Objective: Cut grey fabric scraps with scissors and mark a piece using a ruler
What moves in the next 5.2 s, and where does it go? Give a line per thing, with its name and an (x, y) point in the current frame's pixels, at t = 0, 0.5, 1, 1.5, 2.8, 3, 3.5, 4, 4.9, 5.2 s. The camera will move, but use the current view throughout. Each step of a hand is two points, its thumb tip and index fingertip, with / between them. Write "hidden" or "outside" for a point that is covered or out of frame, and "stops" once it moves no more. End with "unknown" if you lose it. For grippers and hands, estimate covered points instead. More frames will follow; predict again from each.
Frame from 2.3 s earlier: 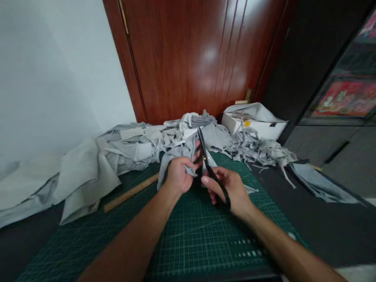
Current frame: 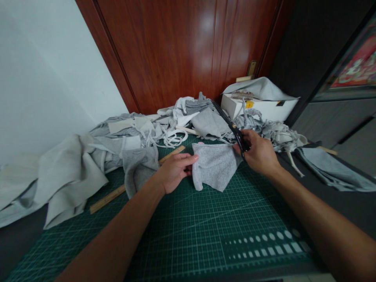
black tailor scissors: (236, 132) (241, 128) (243, 126) (241, 130) (221, 195) (220, 209) (211, 201) (203, 185) (183, 166) (185, 168)
light grey triangular fabric piece: (215, 164) (217, 162) (218, 165) (220, 165) (189, 163) (182, 165) (174, 162) (175, 157) (146, 150) (146, 149)
left hand: (202, 157)/(195, 162) (207, 172)/(203, 165) (208, 181)/(204, 169) (204, 185)/(208, 164) (193, 151)/(189, 131) (190, 148)/(185, 127) (189, 150)/(182, 124) (189, 152)/(183, 124) (175, 141)/(166, 115) (176, 144)/(168, 115)
right hand: (235, 145)/(237, 134) (239, 144)/(243, 132) (239, 142)/(245, 132) (238, 145)/(243, 135) (227, 227)/(219, 212) (222, 246)/(217, 226) (204, 234)/(208, 217) (189, 220)/(201, 200) (172, 189)/(182, 177) (177, 188)/(183, 179)

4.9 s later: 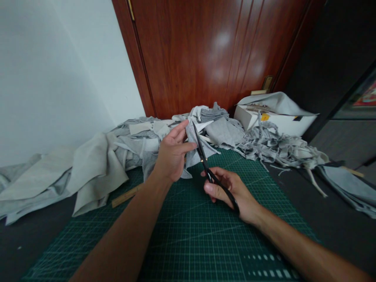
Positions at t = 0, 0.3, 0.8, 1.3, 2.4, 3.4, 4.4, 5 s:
black tailor scissors: (207, 169) (209, 171) (210, 172) (210, 173) (210, 174) (206, 180) (208, 178) (209, 177)
left hand: (200, 146)/(192, 121) (201, 148)/(194, 121) (203, 151)/(196, 123) (203, 151)/(196, 123) (202, 150)/(195, 122) (186, 137)/(181, 134) (196, 144)/(189, 127) (198, 147)/(190, 126)
right hand: (199, 190)/(203, 180) (204, 189)/(204, 182) (207, 189)/(205, 183) (205, 191)/(207, 186) (200, 196)/(206, 189) (195, 205)/(204, 194) (198, 202)/(205, 191) (200, 201)/(206, 189)

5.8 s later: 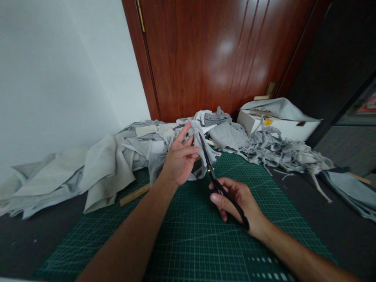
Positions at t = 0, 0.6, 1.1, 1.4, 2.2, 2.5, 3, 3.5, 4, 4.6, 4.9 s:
light grey triangular fabric piece: (200, 151) (201, 151) (201, 151) (202, 152) (204, 154) stops
left hand: (203, 150)/(192, 122) (203, 152)/(196, 122) (206, 154)/(198, 122) (206, 155)/(197, 122) (208, 157)/(198, 123) (211, 161)/(203, 126) (213, 161)/(202, 126) (205, 150)/(198, 137) (199, 143)/(193, 140) (202, 144)/(193, 142) (205, 147)/(197, 132)
right hand: (205, 202)/(211, 193) (206, 203)/(211, 192) (206, 202)/(212, 194) (204, 200)/(210, 193) (203, 199)/(210, 191) (206, 196)/(212, 189) (205, 196)/(212, 190) (204, 193)/(211, 189) (201, 198)/(209, 191) (203, 198)/(210, 191) (204, 197)/(210, 189)

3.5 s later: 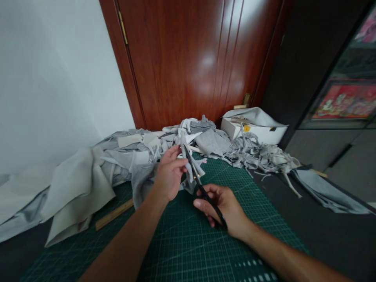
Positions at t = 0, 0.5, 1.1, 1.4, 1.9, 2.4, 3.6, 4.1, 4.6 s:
left hand: (190, 160)/(183, 147) (184, 153)/(179, 150) (187, 155)/(178, 153) (191, 157)/(182, 143) (194, 159)/(181, 135) (199, 164)/(189, 138) (196, 158)/(187, 139) (182, 152)/(174, 144) (184, 155)/(179, 147)
right hand: (190, 205)/(198, 199) (188, 210)/(197, 201) (189, 211)/(197, 201) (191, 209)/(198, 200) (191, 210)/(198, 199) (192, 208)/(199, 199) (190, 206)/(200, 199) (188, 213)/(197, 202) (188, 213)/(197, 203)

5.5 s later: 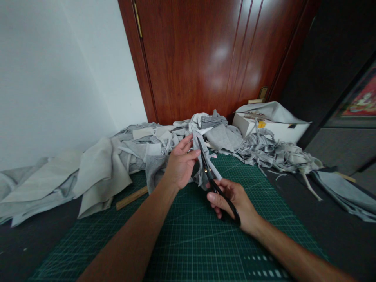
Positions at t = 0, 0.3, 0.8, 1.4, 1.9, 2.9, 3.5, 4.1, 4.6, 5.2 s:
black tailor scissors: (211, 179) (212, 179) (213, 179) (215, 179) (216, 177) (215, 177) (230, 163) stops
light grey triangular fabric piece: (204, 161) (204, 161) (206, 161) (208, 161) (209, 161) (207, 162) (197, 176) (197, 180) (211, 174) (215, 158)
left hand: (203, 151)/(197, 135) (205, 152)/(197, 135) (208, 154)/(191, 130) (213, 159)/(205, 136) (215, 163)/(210, 139) (207, 161)/(205, 140) (189, 142)/(186, 159) (188, 166)/(188, 167) (205, 155)/(205, 165) (213, 167)/(209, 144)
right hand: (201, 200)/(208, 190) (203, 198)/(208, 190) (202, 194)/(208, 192) (204, 192)/(210, 189) (204, 194)/(211, 188) (204, 197)/(210, 188) (221, 174)/(224, 172) (218, 174)/(223, 174) (219, 174)/(223, 172) (217, 178)/(223, 172)

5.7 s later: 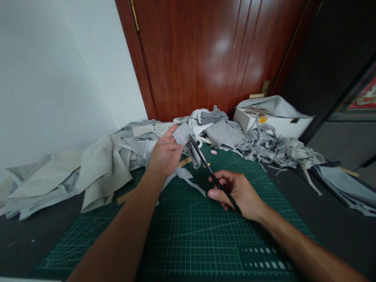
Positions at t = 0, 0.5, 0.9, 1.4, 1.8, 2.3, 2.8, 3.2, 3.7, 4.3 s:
light grey triangular fabric piece: (187, 139) (184, 138) (185, 139) (195, 146) stops
left hand: (184, 147)/(177, 123) (182, 147)/(176, 119) (179, 145)/(177, 120) (190, 142)/(188, 127) (194, 148)/(187, 127) (195, 149)/(184, 125) (197, 152)/(186, 125) (197, 152)/(186, 125) (198, 153)/(187, 126) (195, 147)/(187, 126)
right hand: (204, 197)/(209, 185) (202, 205)/(207, 190) (202, 204)/(207, 189) (202, 201)/(208, 188) (202, 199)/(208, 187) (202, 199)/(206, 186) (202, 196)/(209, 187) stops

